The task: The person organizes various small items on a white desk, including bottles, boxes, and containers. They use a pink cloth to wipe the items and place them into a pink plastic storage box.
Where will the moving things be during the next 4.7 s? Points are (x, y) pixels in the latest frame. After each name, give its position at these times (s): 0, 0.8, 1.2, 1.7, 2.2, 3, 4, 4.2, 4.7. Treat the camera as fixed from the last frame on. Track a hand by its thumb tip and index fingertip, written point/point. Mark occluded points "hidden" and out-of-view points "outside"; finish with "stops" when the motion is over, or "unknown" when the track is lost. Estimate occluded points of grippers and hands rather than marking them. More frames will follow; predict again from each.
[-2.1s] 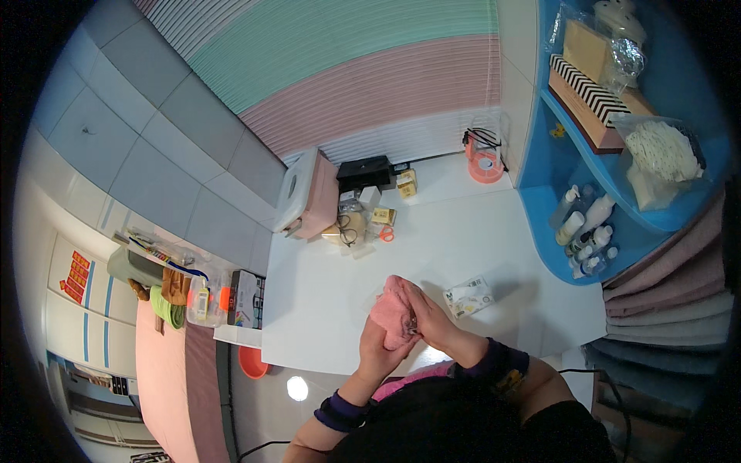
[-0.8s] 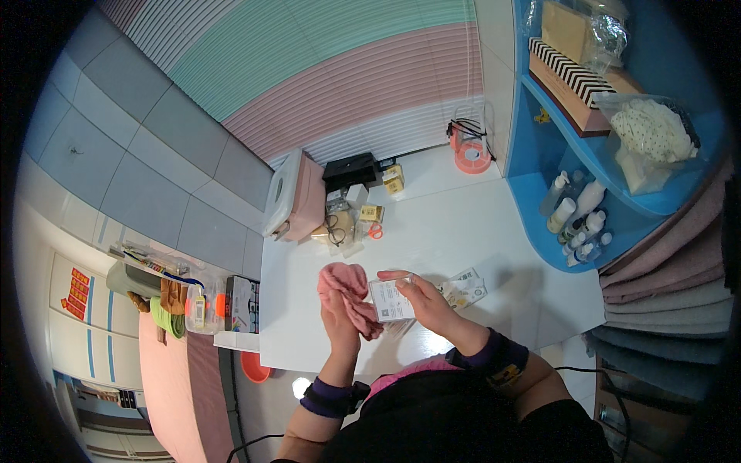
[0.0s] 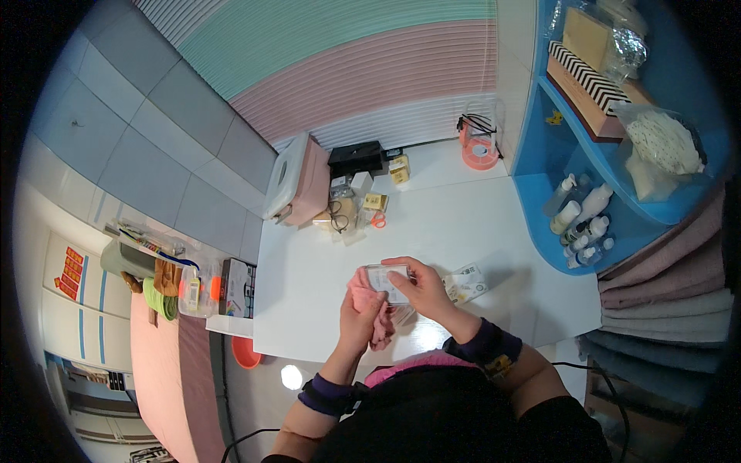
pink cloth: (369, 303) (333, 333) (338, 331) (341, 325) (339, 300) (359, 261) (342, 259) (323, 284) (315, 284)
small clear case with white label: (388, 282) (377, 296) (381, 296) (381, 296) (381, 289) hidden hidden hidden hidden
small yellow box: (399, 175) (399, 175) (399, 175) (399, 175) (399, 175) (397, 171) (356, 266) (346, 260) (323, 278)
left hand: (376, 292)/(370, 280) (332, 321)/(329, 318) (338, 320)/(334, 317) (340, 313)/(338, 310) (341, 290)/(340, 289) (361, 254)/(363, 253) (350, 259)/(348, 256) (309, 269)/(327, 272) (331, 286)/(327, 284)
right hand: (390, 277)/(384, 266) (382, 297)/(374, 290) (391, 302)/(381, 296) (391, 303)/(381, 297) (385, 301)/(375, 295) (401, 179)/(395, 164) (360, 275)/(362, 267) (365, 262)/(367, 248) (346, 289)/(345, 273)

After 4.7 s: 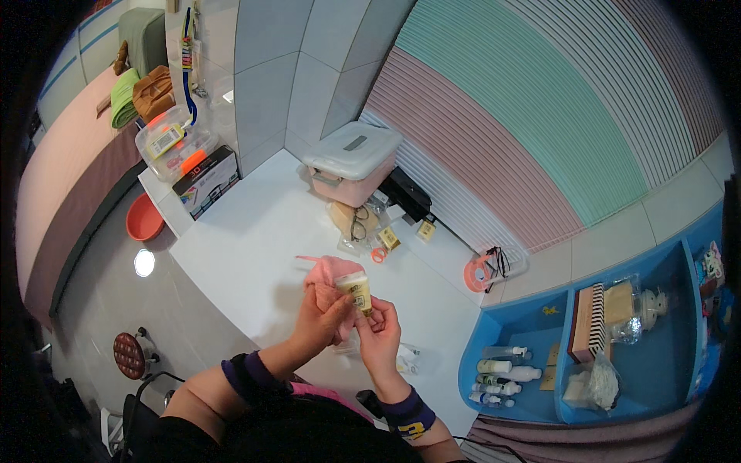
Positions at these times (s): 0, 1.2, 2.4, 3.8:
pink cloth: (329, 281) (345, 307) (306, 282) (326, 258)
small yellow box: (355, 293) (373, 312) (334, 316) (345, 293)
small yellow box: (389, 237) (389, 237) (389, 237) (372, 270)
left hand: (348, 299)/(335, 288) (362, 320)/(355, 323) (313, 284)/(305, 289) (333, 259)/(327, 267)
right hand: (357, 312)/(365, 298) (373, 325)/(377, 306) (345, 326)/(339, 316) (372, 279)/(380, 266)

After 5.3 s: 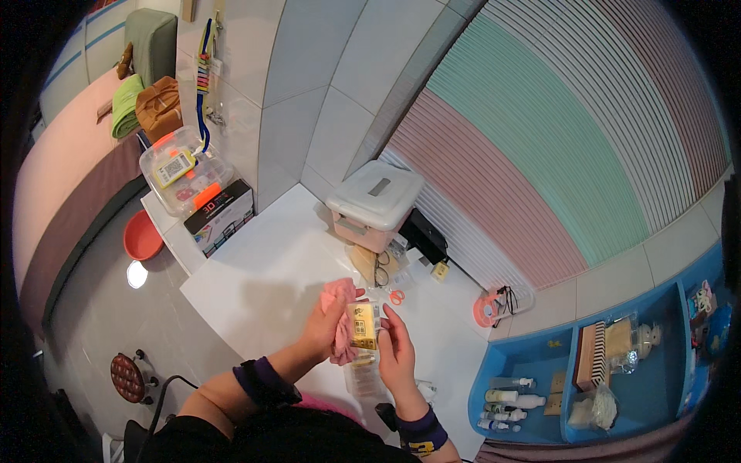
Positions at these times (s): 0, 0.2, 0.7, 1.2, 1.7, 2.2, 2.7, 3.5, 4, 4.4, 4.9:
pink cloth: (340, 315) (348, 326) (351, 331) (351, 327) (363, 350) (324, 332) (318, 331) (330, 333) (383, 319) (396, 312) (388, 318)
small yellow box: (365, 325) (373, 327) (364, 334) (369, 330) (389, 328) (365, 353) (365, 356) (358, 354) stops
small yellow box: (440, 271) (440, 271) (440, 271) (440, 271) (440, 271) (440, 271) (440, 271) (440, 271) (440, 271) (436, 270) (435, 297)
left hand: (340, 293)/(353, 286) (338, 297)/(363, 293) (340, 307)/(375, 303) (340, 293)/(370, 296) (365, 310)/(381, 319) (333, 336)/(330, 337) (328, 331)/(325, 333) (339, 332)/(336, 333) (392, 308)/(392, 314) (401, 293)/(402, 307) (389, 296)/(393, 305)
right hand: (380, 333)/(382, 310) (380, 337)/(388, 311) (357, 350)/(372, 323) (367, 349)/(374, 323) (396, 340)/(396, 322) (377, 350)/(374, 340) (372, 356)/(367, 347) (363, 361)/(359, 352) (419, 306)/(423, 295) (427, 273)/(443, 264) (430, 303)/(439, 295)

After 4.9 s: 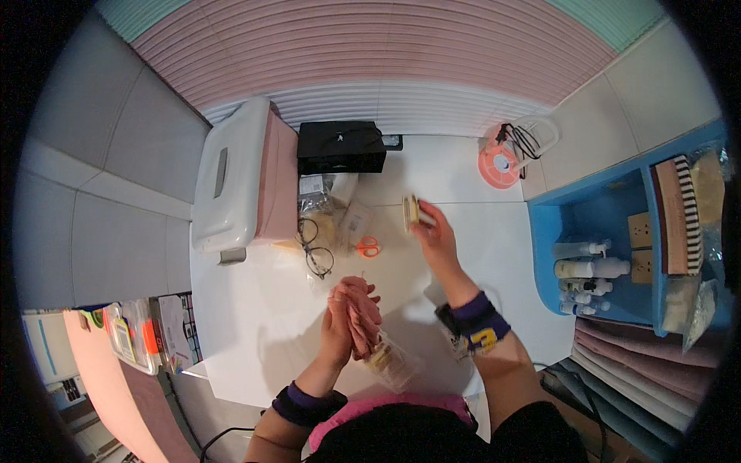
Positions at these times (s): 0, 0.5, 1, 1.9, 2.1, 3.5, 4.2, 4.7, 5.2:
pink cloth: (359, 313) (327, 347) (267, 376) (324, 404) (332, 413) (307, 394) (319, 383) (326, 370) (340, 355)
small yellow box: (412, 213) (358, 374) (336, 382) (328, 401) (333, 405) (369, 354) stops
left hand: (337, 293)/(358, 283) (348, 355)/(328, 335) (274, 375)/(275, 359) (278, 384)/(313, 364) (297, 391)/(330, 375) (291, 372)/(317, 375) (307, 361)/(331, 362) (319, 347)/(338, 350) (339, 330)/(353, 340)
right hand: (411, 226)/(417, 203) (359, 364)/(344, 335) (355, 395)/(342, 361) (350, 398)/(327, 373) (341, 401)/(332, 375) (385, 355)/(364, 336) (387, 347)/(365, 339) (384, 275)/(380, 253) (371, 242)/(376, 228)

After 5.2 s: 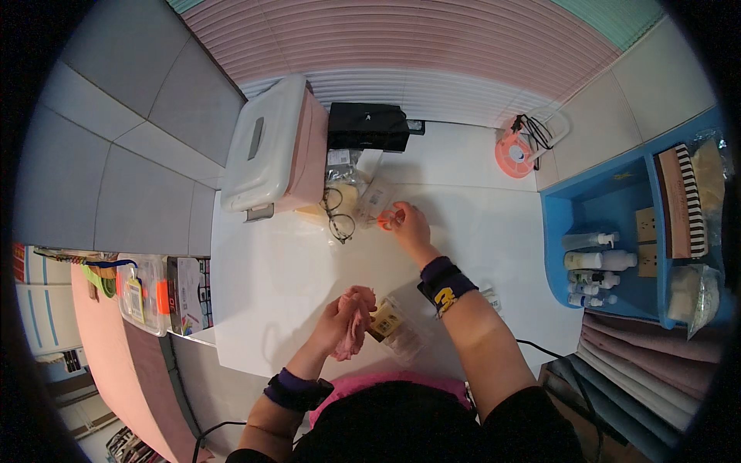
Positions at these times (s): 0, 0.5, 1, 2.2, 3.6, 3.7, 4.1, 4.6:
pink cloth: (353, 319) (351, 319) (347, 323) (322, 352) (335, 343) (335, 338) (334, 324) (340, 317)
small orange-handled scissors: (387, 220) (406, 242) (370, 325) (411, 333) (415, 327) stops
left hand: (355, 294)/(367, 307) (338, 289)/(362, 294) (356, 325)/(357, 300) (313, 335)/(324, 326) (328, 325)/(337, 316) (329, 321)/(337, 312) (326, 304)/(330, 298) (333, 301)/(332, 287)
right hand: (390, 220)/(395, 207) (414, 236)/(413, 235) (381, 325)/(379, 316) (422, 326)/(423, 319) (421, 292)/(421, 284) (412, 278)/(412, 269) (375, 233)/(376, 212) (388, 234)/(393, 208)

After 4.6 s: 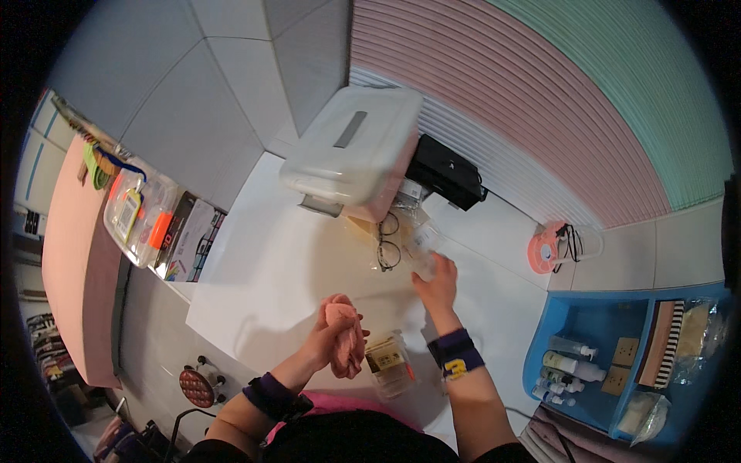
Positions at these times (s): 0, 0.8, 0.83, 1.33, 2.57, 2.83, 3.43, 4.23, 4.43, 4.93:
pink cloth: (345, 336) (323, 398) (322, 398) (302, 399) (325, 400) (335, 401) (349, 392) (343, 389) (345, 391) (330, 377)
small clear plastic container: (421, 265) (327, 440) (325, 441) (287, 454) (317, 449) (334, 441) (357, 432) (357, 424) (364, 417) (417, 370)
left hand: (347, 319)/(346, 303) (340, 388)/(348, 378) (337, 388)/(345, 380) (310, 393)/(322, 395) (325, 378)/(338, 373) (342, 386)/(357, 376) (359, 389)/(365, 366) (347, 366)/(355, 355) (353, 368)/(361, 358) (345, 360)/(346, 348)
right hand: (415, 276)/(431, 255) (336, 403)/(320, 380) (334, 405)/(318, 382) (322, 419)/(300, 400) (352, 408)/(330, 400) (366, 396)/(359, 392) (368, 393)/(365, 379) (360, 397)/(357, 372) (365, 392)/(366, 366) (420, 350)/(424, 336)

